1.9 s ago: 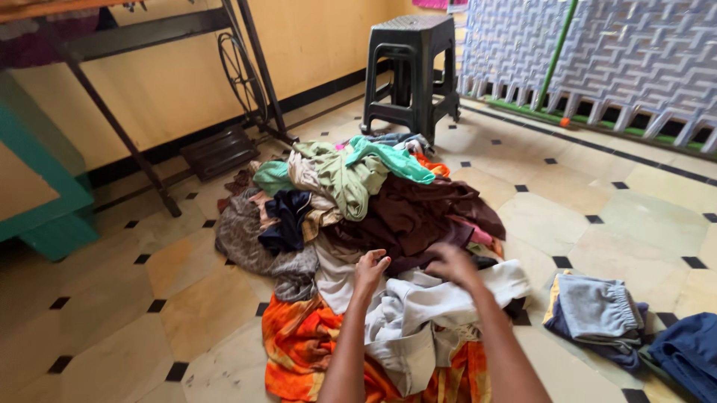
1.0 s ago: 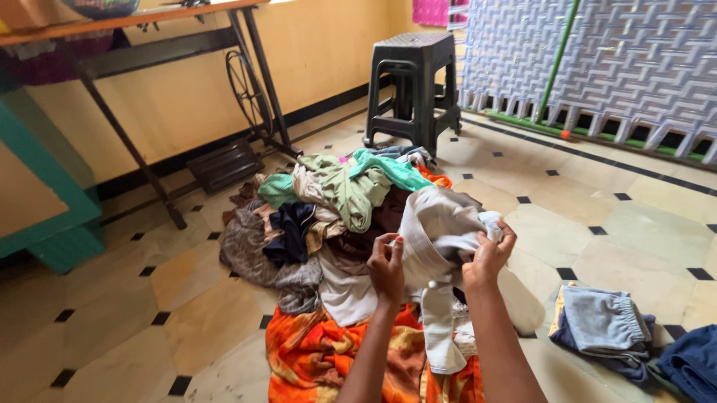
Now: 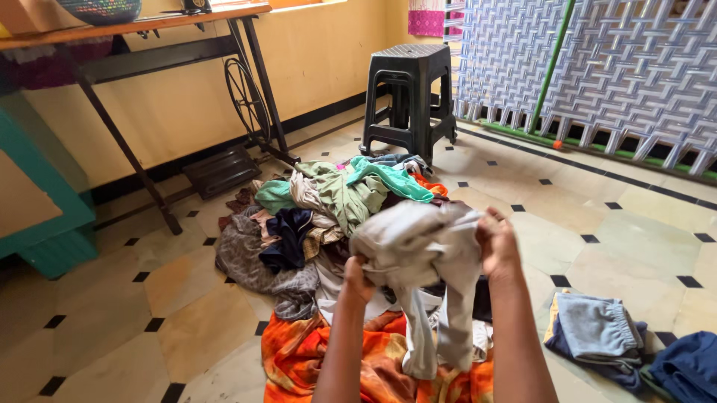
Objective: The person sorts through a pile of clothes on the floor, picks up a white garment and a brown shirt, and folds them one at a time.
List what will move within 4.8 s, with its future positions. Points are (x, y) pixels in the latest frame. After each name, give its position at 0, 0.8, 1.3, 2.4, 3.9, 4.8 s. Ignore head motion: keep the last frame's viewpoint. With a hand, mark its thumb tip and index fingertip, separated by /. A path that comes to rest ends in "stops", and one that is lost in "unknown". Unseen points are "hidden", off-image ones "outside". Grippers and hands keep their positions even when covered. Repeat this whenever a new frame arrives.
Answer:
white garment: (423, 249) (433, 297) (436, 300) (426, 302) (435, 275) (423, 280)
left hand: (363, 254)/(376, 247) (414, 260)/(406, 236) (396, 252)/(401, 249) (405, 248)/(412, 240) (429, 242)/(418, 233) (418, 248)/(410, 238)
right hand: (479, 224)/(486, 212) (442, 231)/(442, 220) (425, 240)/(422, 231) (421, 255)/(418, 241) (449, 230)/(446, 224) (445, 233)/(440, 229)

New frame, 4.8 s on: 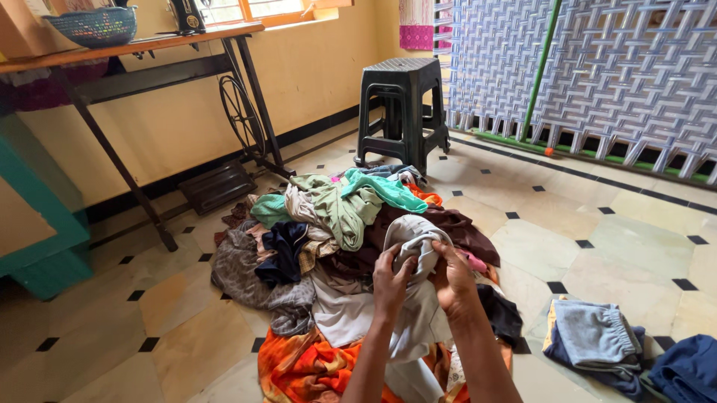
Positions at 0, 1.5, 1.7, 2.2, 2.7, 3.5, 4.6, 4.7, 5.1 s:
white garment: (417, 291) (400, 308) (398, 309) (403, 313) (413, 305) (418, 319) (410, 326) stops
left hand: (412, 258)/(403, 249) (357, 251)/(367, 245) (362, 246)/(373, 241) (396, 258)/(387, 247) (391, 265)/(385, 250) (394, 255)/(393, 258) (402, 255)/(404, 267) (406, 257)/(406, 269) (413, 257)/(415, 267)
right hand: (437, 243)/(433, 239) (415, 264)/(413, 256) (400, 273)/(399, 265) (407, 266)/(414, 263) (432, 251)/(436, 255) (421, 256)/(424, 264) (429, 268)/(428, 269) (429, 273)/(428, 273) (417, 275)/(415, 270)

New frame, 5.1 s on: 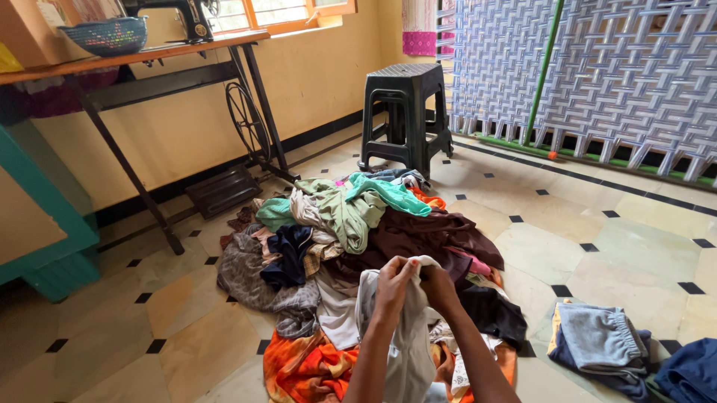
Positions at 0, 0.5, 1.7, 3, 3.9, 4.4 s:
white garment: (408, 330) (420, 314) (382, 302) (412, 328) (423, 340) (421, 340)
left hand: (414, 259)/(417, 270) (401, 275)/(390, 264) (329, 280)/(326, 275) (373, 259)/(386, 265) (406, 269)/(413, 275) (400, 269)/(407, 272)
right hand: (418, 277)/(417, 273) (448, 256)/(445, 253) (431, 249)/(431, 253) (411, 277)/(413, 264) (425, 288)/(422, 290) (425, 285)/(421, 284)

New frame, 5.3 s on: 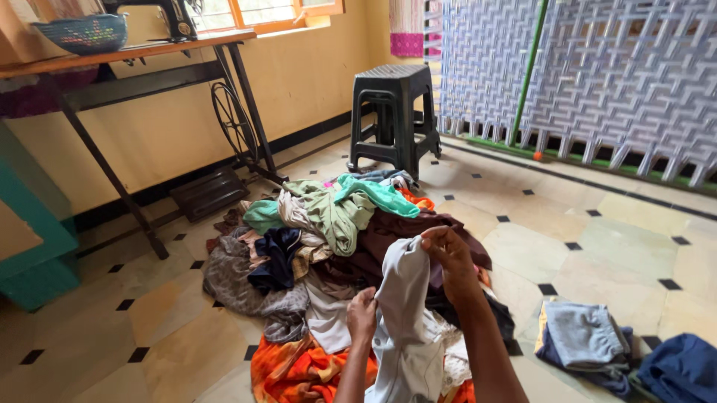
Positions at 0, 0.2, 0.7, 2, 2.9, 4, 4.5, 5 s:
white garment: (406, 325) (410, 334) (406, 346) (405, 342) (404, 343) (397, 334) (401, 342) (400, 342)
left hand: (374, 296)/(373, 290) (384, 265)/(390, 262) (393, 273)/(389, 272) (377, 265)/(376, 263) (391, 268)/(390, 261) (356, 250)/(358, 246) (368, 259)/(371, 262) (377, 263)/(382, 262)
right hand: (424, 245)/(424, 238) (418, 257)/(416, 248) (413, 283)/(407, 275) (403, 274)/(402, 273) (403, 278)/(404, 273) (393, 275)/(393, 267) (407, 268)/(402, 259) (402, 285)/(402, 273)

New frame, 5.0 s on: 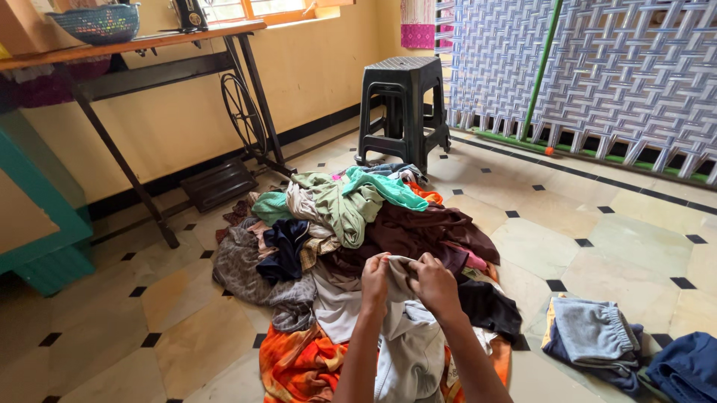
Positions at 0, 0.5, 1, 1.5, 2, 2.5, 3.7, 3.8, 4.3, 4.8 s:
white garment: (408, 336) (422, 336) (415, 331) (420, 331) (418, 327) (413, 325) (424, 326) (424, 328) (417, 326) (411, 325)
left hand: (384, 257)/(390, 256) (436, 272)/(421, 251) (389, 262)/(392, 258) (419, 258)/(417, 247) (399, 249)/(402, 252) (383, 247)/(392, 245) (423, 259)/(416, 240) (426, 258)/(420, 243) (409, 256)/(415, 257) (397, 239)/(388, 246)
right hand: (409, 279)/(410, 267) (443, 242)/(447, 249) (426, 251)/(429, 259) (426, 245)/(428, 258) (432, 248)/(432, 256) (421, 255)/(420, 258) (435, 237)/(438, 248) (432, 239)/(437, 250) (425, 245)/(422, 251) (414, 280)/(409, 267)

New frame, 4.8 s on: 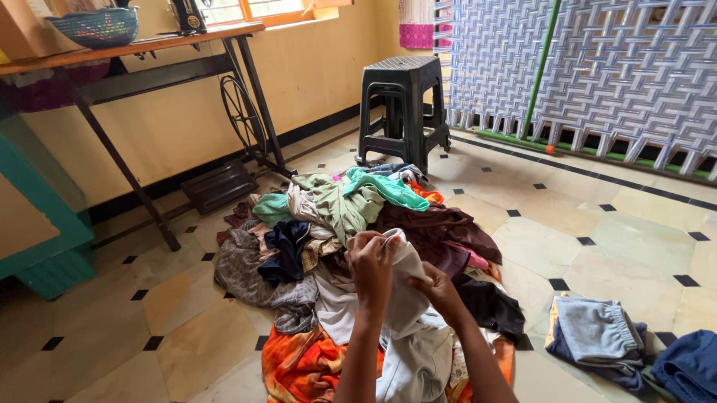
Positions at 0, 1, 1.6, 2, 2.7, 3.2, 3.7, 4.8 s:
white garment: (412, 325) (422, 326) (428, 325) (423, 317) (419, 323) (426, 315) (423, 340) (430, 264)
left hand: (398, 238)/(389, 246) (405, 257)/(418, 240) (415, 293)/(419, 270) (406, 276)/(396, 263) (401, 279)/(399, 261) (378, 255)/(381, 248) (389, 278)/(382, 261) (353, 266)/(355, 265)
right hand: (415, 279)/(410, 266) (465, 277)/(459, 269) (467, 269)/(460, 263) (452, 262)/(442, 257) (423, 271)/(418, 264) (469, 258)/(470, 256) (462, 285)/(472, 279) (405, 325)/(411, 314)

